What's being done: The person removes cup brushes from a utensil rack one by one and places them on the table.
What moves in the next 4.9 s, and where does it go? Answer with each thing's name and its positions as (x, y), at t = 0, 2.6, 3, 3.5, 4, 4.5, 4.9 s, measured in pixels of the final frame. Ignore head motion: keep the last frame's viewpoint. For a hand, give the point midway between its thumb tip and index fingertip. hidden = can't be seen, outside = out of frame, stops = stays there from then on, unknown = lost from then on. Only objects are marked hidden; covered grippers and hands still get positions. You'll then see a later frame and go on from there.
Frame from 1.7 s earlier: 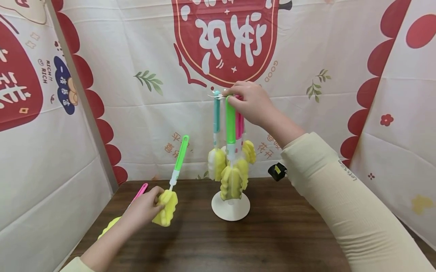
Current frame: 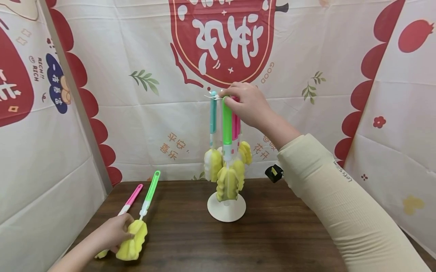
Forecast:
green-handled yellow sponge brush: (142, 216) hidden (131, 223) stops

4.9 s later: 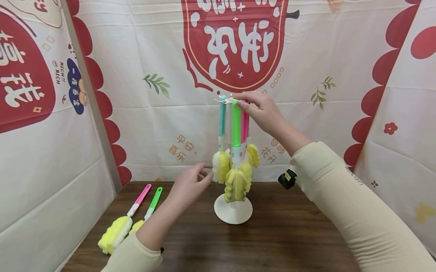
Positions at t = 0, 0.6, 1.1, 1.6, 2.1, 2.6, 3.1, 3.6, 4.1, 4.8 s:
white rotating utensil rack: (233, 162) (233, 162) (233, 162) (233, 162) (234, 161) (238, 161) (241, 161) (244, 160) stops
left hand: (220, 171) (236, 173) (243, 177) (241, 178) (238, 178) (238, 177) (238, 177) (236, 176) (233, 175) (231, 175)
right hand: (242, 101) (242, 100) (243, 100) (243, 101) (244, 101) (245, 102) (247, 101) (251, 100) (252, 101) (259, 94)

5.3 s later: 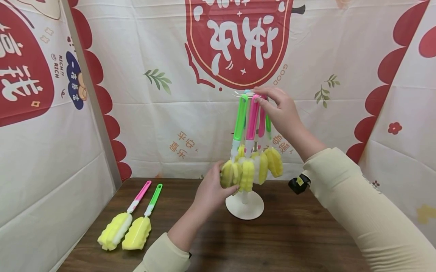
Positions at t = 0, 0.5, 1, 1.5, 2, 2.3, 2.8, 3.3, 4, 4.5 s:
green-handled dark yellow sponge brush: (234, 149) (234, 148) (235, 148) (234, 149) (230, 145) (227, 146) (218, 155) (209, 166) (191, 178) (177, 187)
left hand: (239, 174) (238, 172) (235, 172) (232, 174) (230, 173) (226, 174) (219, 182) (210, 192) (193, 203) (180, 210)

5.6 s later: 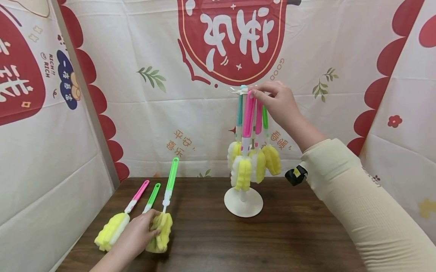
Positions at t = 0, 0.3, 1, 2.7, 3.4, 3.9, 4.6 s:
green-handled dark yellow sponge brush: (166, 206) (165, 208) (163, 212) hidden (163, 216) stops

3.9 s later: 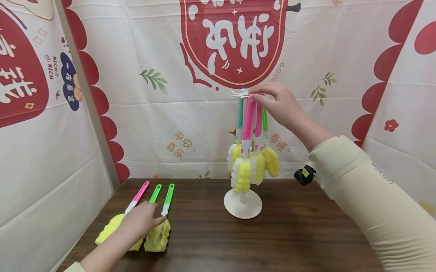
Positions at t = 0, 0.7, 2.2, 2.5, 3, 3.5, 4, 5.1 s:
left hand: (170, 216) (186, 197) (234, 171) (239, 167) (248, 167) (248, 169) (248, 171) (248, 174)

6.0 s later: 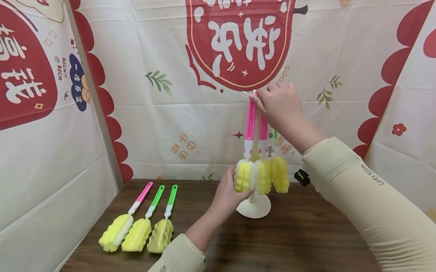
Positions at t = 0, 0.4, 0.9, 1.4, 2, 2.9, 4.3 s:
pink-handled yellow and white sponge brush: (248, 147) (247, 146) (246, 147) (245, 148) (243, 147) (239, 146) (217, 162)
left hand: (252, 178) (250, 176) (247, 177) (244, 178) (241, 179) (237, 179) (218, 196)

